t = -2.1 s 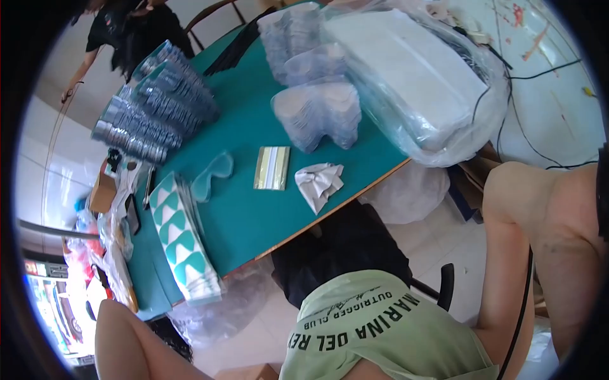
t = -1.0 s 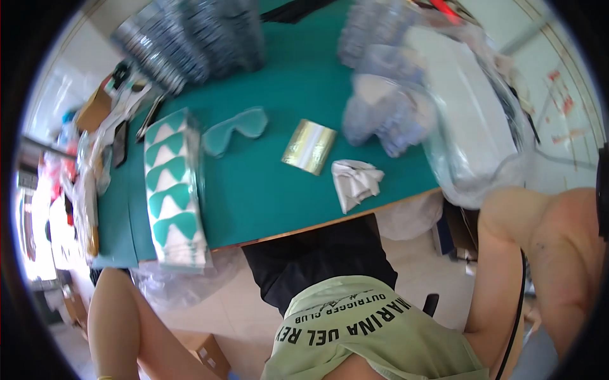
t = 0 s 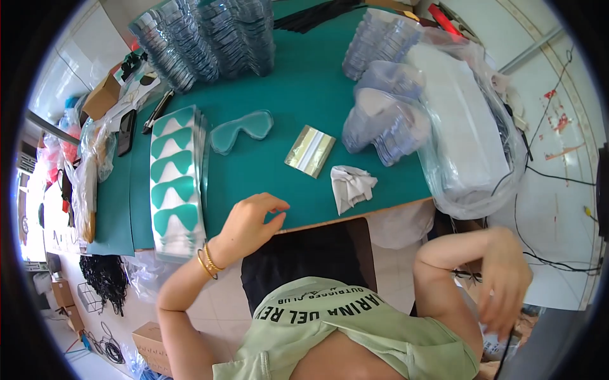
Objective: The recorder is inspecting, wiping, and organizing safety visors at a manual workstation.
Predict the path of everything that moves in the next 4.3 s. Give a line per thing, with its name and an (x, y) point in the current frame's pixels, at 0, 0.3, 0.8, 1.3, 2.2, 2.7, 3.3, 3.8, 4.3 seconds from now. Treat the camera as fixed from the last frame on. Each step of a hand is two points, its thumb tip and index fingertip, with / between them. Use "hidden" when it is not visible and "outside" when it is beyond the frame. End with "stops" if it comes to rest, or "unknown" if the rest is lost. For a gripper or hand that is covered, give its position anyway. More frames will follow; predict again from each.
clear goggle lens: hidden hidden (402, 84) (251, 201) stops
white wiping cloth: (351, 186) (351, 186) (351, 186) (351, 186) (351, 186) (342, 189) (243, 215) (259, 191) (290, 203)
left hand: (280, 217)/(284, 207) (295, 207)/(295, 192) (239, 227)/(239, 217) (224, 217)/(216, 201) (155, 166)/(156, 162) (229, 232)/(218, 205) (252, 232)/(237, 203) stops
right hand: (503, 304)/(494, 327) (402, 117)/(402, 95) (408, 107)/(408, 88) (307, 173)/(307, 166) (172, 173)/(176, 173) (339, 183)/(338, 173) (258, 220)/(249, 214) (267, 203)/(261, 196) (296, 206)/(291, 201)

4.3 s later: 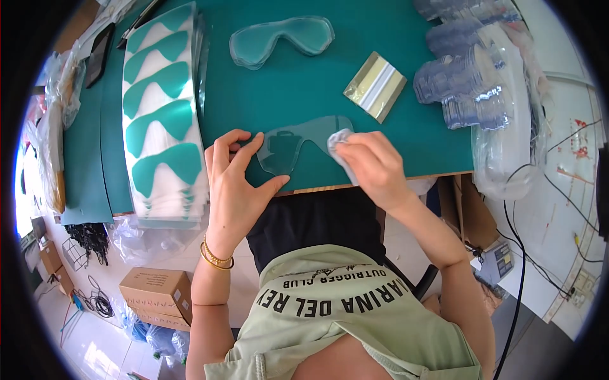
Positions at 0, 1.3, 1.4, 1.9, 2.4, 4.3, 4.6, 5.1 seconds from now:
teal goggle-shaped film: hidden (165, 185) (165, 185) (166, 185) (205, 206) (301, 136) stops
white wiping cloth: (341, 146) (422, 139) stops
stack of teal film sheets: (164, 112) (162, 127) (159, 126) (164, 129) (158, 121) stops
left hand: (277, 180)/(260, 139) (158, 215)/(169, 214) (157, 211)/(168, 210) (165, 215)/(171, 215) (162, 260)/(174, 231) (263, 154)/(245, 137) stops
right hand: (343, 150)/(342, 144) (200, 194)/(184, 185) (196, 199)/(182, 188) (165, 188)/(168, 182) (216, 224)/(209, 227) (346, 118)/(348, 127) stops

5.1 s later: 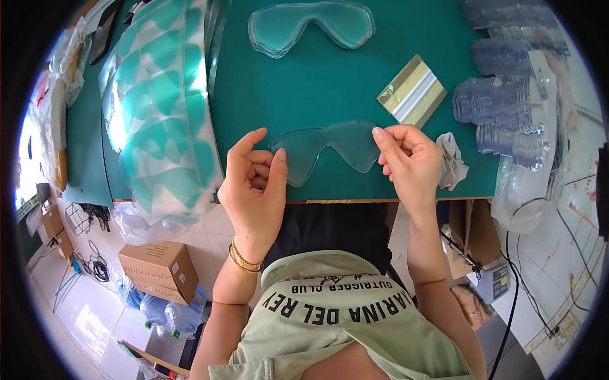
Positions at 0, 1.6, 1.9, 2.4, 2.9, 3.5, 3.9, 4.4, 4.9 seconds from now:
shiny gold scraper card: (412, 92) (396, 138) (395, 123) (442, 133) stops
left hand: (282, 153)/(263, 133) (277, 151)/(263, 129) (276, 151)/(263, 129) (277, 151)/(266, 125) (287, 182)/(251, 163) (275, 162)/(242, 133) (277, 156)/(248, 123) (278, 180)/(226, 146) (274, 170)/(228, 136)
right hand: (377, 128)/(378, 139) (396, 141)/(408, 135) (396, 133)/(415, 123) (371, 153)/(393, 138) (369, 148)/(387, 131) (378, 143)/(409, 154) (404, 139)/(428, 117) (365, 149)/(388, 132) (367, 151)/(385, 151)

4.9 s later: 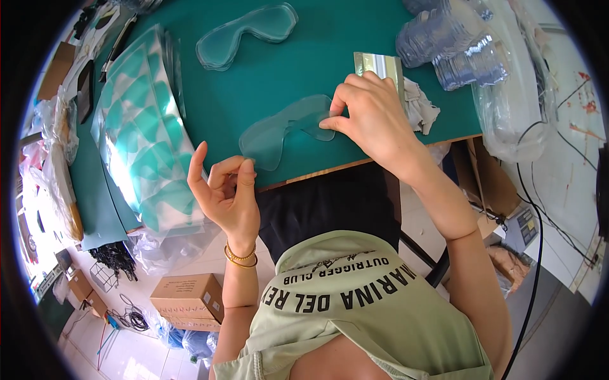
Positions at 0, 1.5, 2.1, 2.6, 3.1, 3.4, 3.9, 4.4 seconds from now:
teal goggle-shaped film: (285, 123) (284, 122) (287, 120) (299, 118) (287, 121) (267, 137) (286, 121) (292, 119)
shiny gold scraper card: (379, 75) (327, 102) (347, 96) (349, 99) (341, 94) (294, 103) (339, 92) (346, 90)
left hand: (250, 163)/(203, 144) (249, 151)/(212, 132) (250, 147)/(213, 126) (275, 137)/(213, 103) (247, 153)/(212, 132) (245, 154)/(214, 134) (256, 149)/(224, 125) (274, 131)/(233, 98)
right hand: (330, 123)/(345, 117) (331, 112)/(358, 97) (347, 103)/(372, 96) (345, 103)/(370, 98) (339, 92)/(361, 91) (300, 103)/(327, 92) (336, 93)/(360, 87) (341, 91)/(360, 85)

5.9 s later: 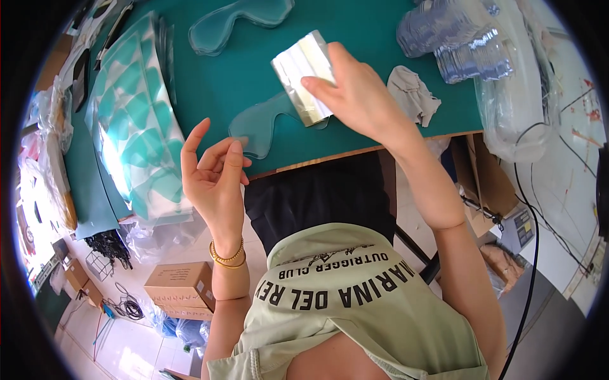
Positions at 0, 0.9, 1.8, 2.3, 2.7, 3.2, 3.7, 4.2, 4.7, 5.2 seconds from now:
teal goggle-shaped film: (273, 111) (264, 121) (252, 129) (251, 133) (251, 132) (277, 107) (273, 102) (286, 104) (409, 61) (367, 122)
shiny gold scraper card: (306, 78) (269, 77) (265, 91) (259, 95) (253, 95) (341, 37) (348, 44) stops
left hand: (235, 144)/(209, 123) (236, 151)/(216, 129) (244, 139)/(215, 112) (238, 146)/(216, 123) (238, 148)/(216, 126) (236, 142)/(216, 122) (233, 144)/(215, 124) (236, 142)/(219, 125) (257, 139)/(235, 119) (244, 144)/(229, 127)
right hand: (304, 81)/(331, 74) (266, 86)/(292, 71) (266, 98)/(293, 82) (263, 100)/(287, 83) (255, 104)/(278, 87) (336, 41)/(363, 22) (257, 147)/(262, 136) (337, 91)/(343, 93) (435, 84)/(427, 79) (479, 133)/(479, 128)

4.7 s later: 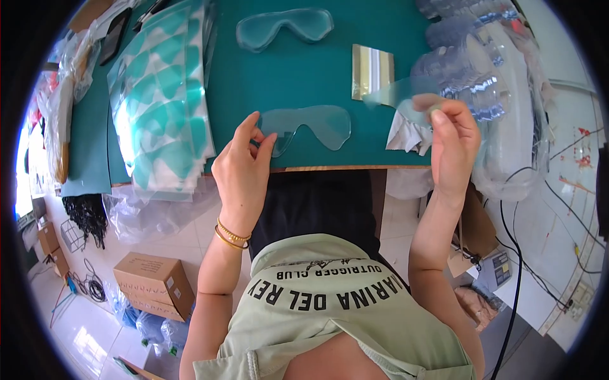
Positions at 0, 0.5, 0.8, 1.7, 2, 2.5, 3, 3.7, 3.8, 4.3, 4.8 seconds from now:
teal goggle-shaped film: (419, 95) (388, 127) (374, 138) (346, 132) (374, 86) (356, 89) (352, 124) (360, 103) (379, 95) (373, 112) (353, 158)
left hand: (272, 139)/(257, 116) (260, 140)/(250, 121) (258, 136)/(262, 115) (244, 135)/(307, 139) (254, 148)/(255, 111) (251, 154)/(258, 140) (252, 151)/(270, 145) (269, 150)/(298, 160) (265, 149)/(287, 159) (261, 202)/(245, 178) (272, 216)/(272, 159)
right hand: (436, 116)/(431, 111) (468, 146)/(468, 145) (451, 154)/(455, 158) (435, 142)/(442, 148) (414, 136)/(435, 130) (477, 156)/(472, 90) (455, 99)/(402, 94) (472, 122)/(460, 128) (485, 124)/(469, 126) (474, 130)/(461, 140) (442, 151)/(430, 155)

